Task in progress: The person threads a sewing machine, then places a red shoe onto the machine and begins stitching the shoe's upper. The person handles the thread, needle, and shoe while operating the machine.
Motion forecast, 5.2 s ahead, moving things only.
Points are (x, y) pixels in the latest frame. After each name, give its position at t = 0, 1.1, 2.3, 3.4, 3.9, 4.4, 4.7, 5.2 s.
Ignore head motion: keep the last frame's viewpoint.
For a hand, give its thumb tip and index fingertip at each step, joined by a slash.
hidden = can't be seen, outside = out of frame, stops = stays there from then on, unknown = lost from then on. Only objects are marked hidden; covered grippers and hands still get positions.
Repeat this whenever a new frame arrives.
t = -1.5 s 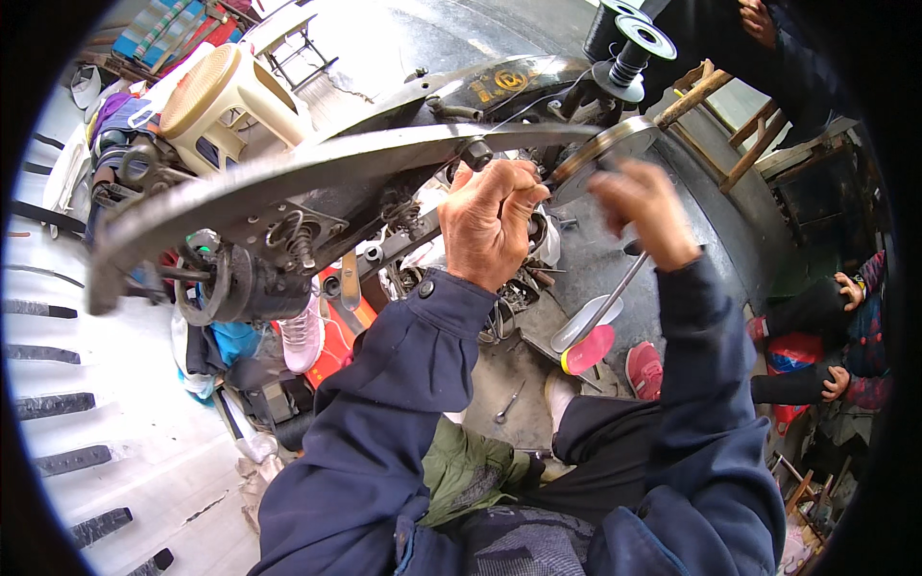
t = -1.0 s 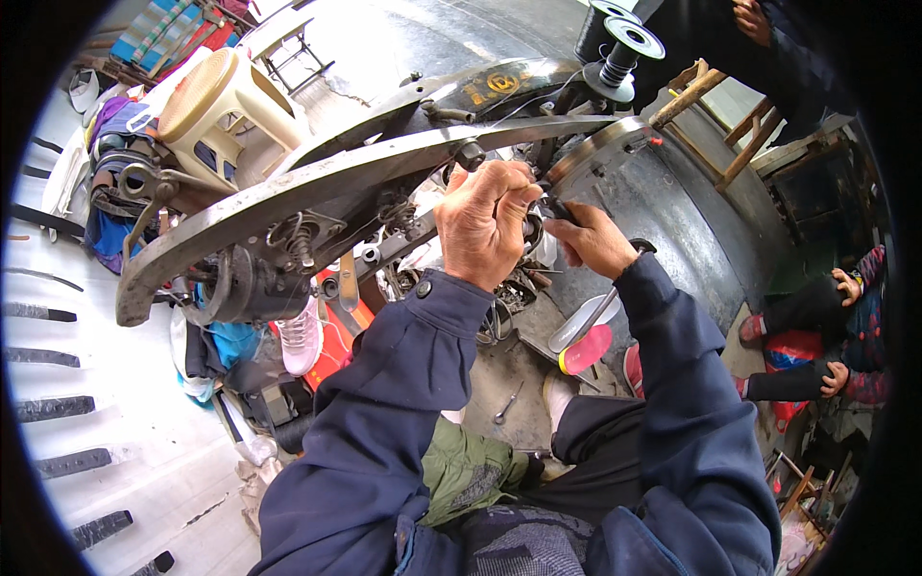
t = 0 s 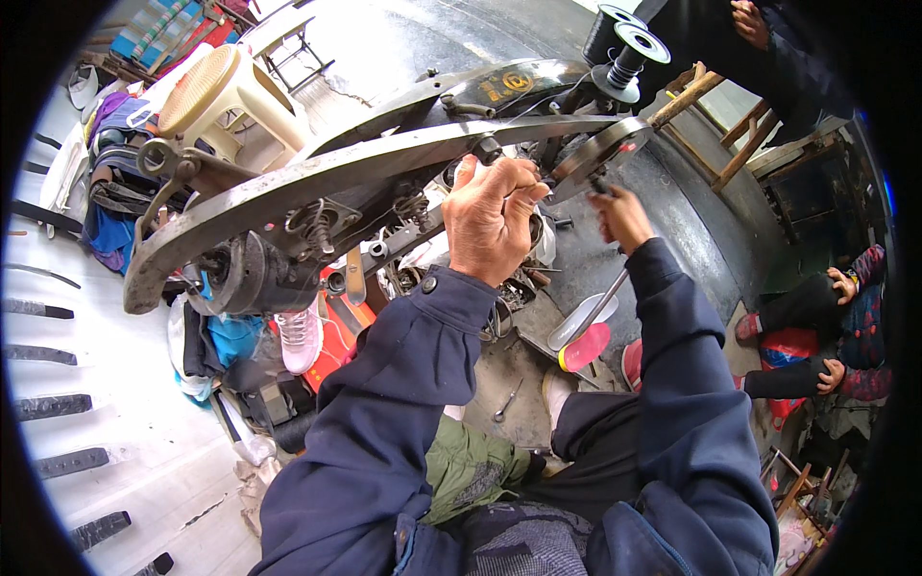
left hand: (540, 181)/(531, 185) (541, 181)/(528, 188) (537, 179)/(527, 189) (536, 179)/(524, 184) (533, 179)/(522, 187) (531, 179)/(521, 186) (526, 177)/(516, 187) (516, 179)/(519, 181)
right hand: (589, 190)/(593, 199) (635, 152)/(638, 169) (654, 133)/(652, 155) (547, 214)/(556, 228) (625, 146)/(618, 170) (573, 200)/(548, 212) (561, 186)/(538, 204) (542, 210)/(532, 221)

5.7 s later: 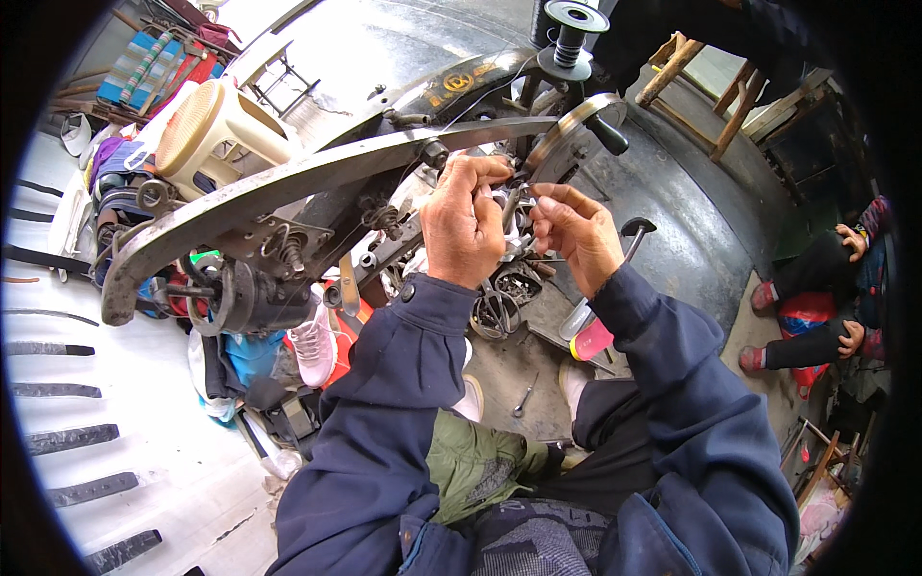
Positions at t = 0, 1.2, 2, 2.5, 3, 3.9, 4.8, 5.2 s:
left hand: (482, 191)/(499, 174) (528, 185)/(521, 177) (519, 173)/(512, 178) stops
right hand: (543, 200)/(535, 195) (596, 171)/(586, 180) (586, 141)/(606, 135) (616, 134)/(628, 138) (546, 193)/(556, 198) (580, 171)/(592, 185) (548, 181)/(518, 209) (537, 172)/(511, 197)

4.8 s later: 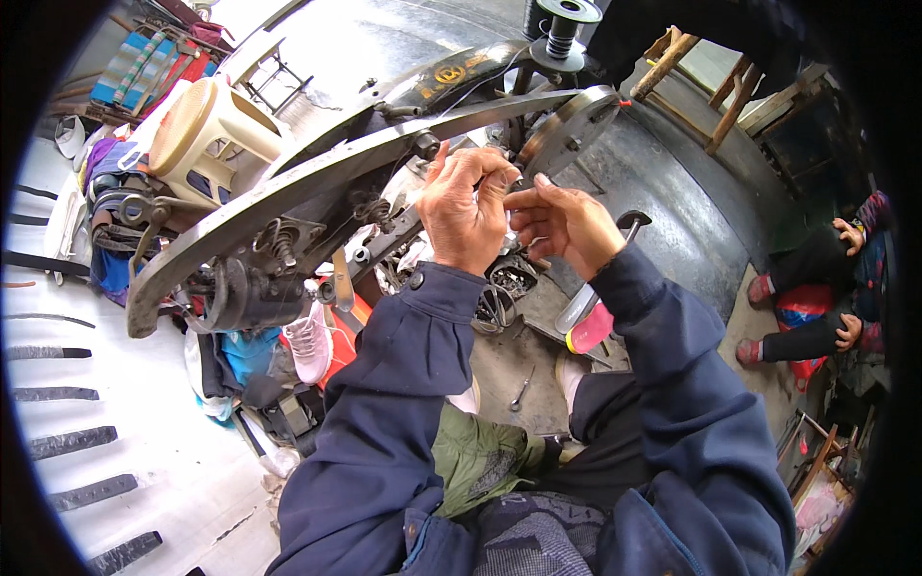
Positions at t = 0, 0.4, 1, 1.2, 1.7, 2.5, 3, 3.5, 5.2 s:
small metal bobbin: (517, 179) (516, 174) (524, 207) (545, 247) (537, 341) (537, 328) (532, 330) (520, 320) (453, 312)
left hand: (512, 164)/(506, 171) (510, 166)/(506, 173) (511, 198)/(505, 200) (494, 254)/(493, 254) (462, 342)/(474, 352) (519, 339)/(509, 321) (525, 336)/(523, 319) (512, 325)/(514, 313) (443, 316)/(450, 304)
right hand: (542, 173)/(512, 202) (531, 164)/(505, 190) (542, 196)/(520, 211) (547, 252)/(525, 247) (531, 354)/(521, 329) (539, 337)/(523, 320) (536, 341)/(538, 326) (551, 315)/(545, 303) (499, 321)/(519, 318)

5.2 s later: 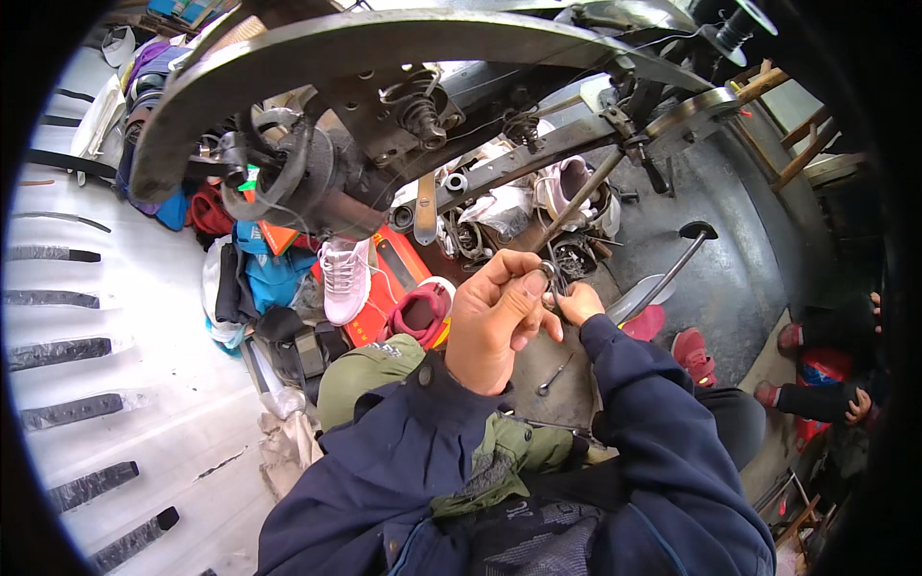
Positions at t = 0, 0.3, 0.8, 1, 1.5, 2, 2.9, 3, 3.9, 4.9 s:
small metal bobbin: (546, 274) (568, 274) (587, 307) (586, 310) (582, 308) (585, 314) (580, 318) (585, 322) (607, 330) (602, 327)
black-handled scissors: (559, 281) (636, 309) (629, 335) (627, 335) (636, 319) (561, 294) hidden hidden hidden hidden
left hand: (535, 275)/(544, 265) (554, 277)/(564, 271) (580, 301)/(587, 300) (581, 303)/(586, 303) (578, 301)/(579, 299) (576, 313)/(577, 312) (564, 317)/(564, 311) (572, 325)/(571, 314) (592, 336)/(606, 324) (588, 327)/(594, 318)
right hand: (548, 299)/(567, 301) (601, 333)/(621, 312) (602, 371)/(642, 341) (601, 371)/(644, 342) (611, 349)/(645, 335) (556, 319)/(576, 315) (590, 313)/(586, 310) (587, 325)/(586, 324) (612, 330)/(593, 332) (612, 334)/(604, 319)

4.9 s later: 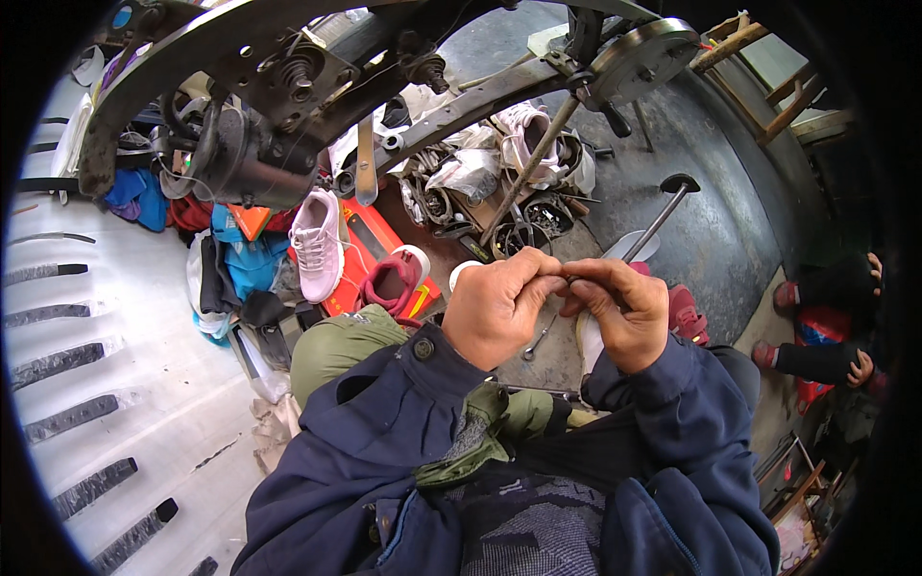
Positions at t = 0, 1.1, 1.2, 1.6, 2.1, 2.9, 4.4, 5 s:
small metal bobbin: (566, 279) (568, 279) (567, 278) (567, 277) (563, 281) (586, 271) (571, 274) (583, 277)
left hand: (551, 280)/(557, 269) (555, 283)/(558, 275) (556, 283)/(558, 276) (555, 282)/(555, 277) (550, 282)/(551, 275) (505, 244)/(502, 245) (554, 283)/(550, 290) (556, 284)/(553, 293)
right hand: (579, 286)/(568, 270) (574, 289)/(574, 265) (575, 289)/(575, 265) (575, 288)/(573, 266) (572, 287)/(571, 273) (590, 273)/(584, 272) (585, 275)/(583, 264) (584, 282)/(584, 260)

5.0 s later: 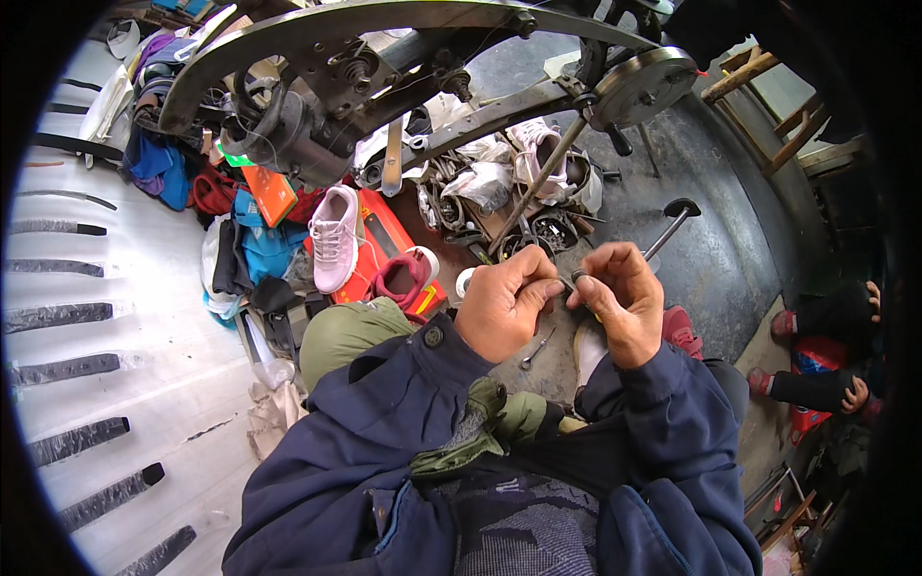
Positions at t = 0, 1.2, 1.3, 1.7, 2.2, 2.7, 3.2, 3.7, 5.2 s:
small metal bobbin: (579, 276) (563, 284) (565, 283) (565, 290) (562, 289) (565, 284) (562, 289) (582, 277) (613, 288)
left hand: (554, 283)/(551, 290) (550, 285)/(544, 283) (551, 287)/(545, 285) (552, 293)/(545, 290) (552, 294)/(544, 291) (551, 294)/(544, 292) (553, 297)/(545, 293) (510, 251)/(508, 250) (474, 222)/(473, 219)
right hand: (580, 281)/(581, 261) (569, 292)/(566, 286) (572, 290)/(568, 283) (573, 290)/(570, 284) (574, 295)/(567, 280) (568, 293)/(569, 280) (566, 295)/(561, 285) (582, 283)/(580, 278) (616, 293)/(618, 286)

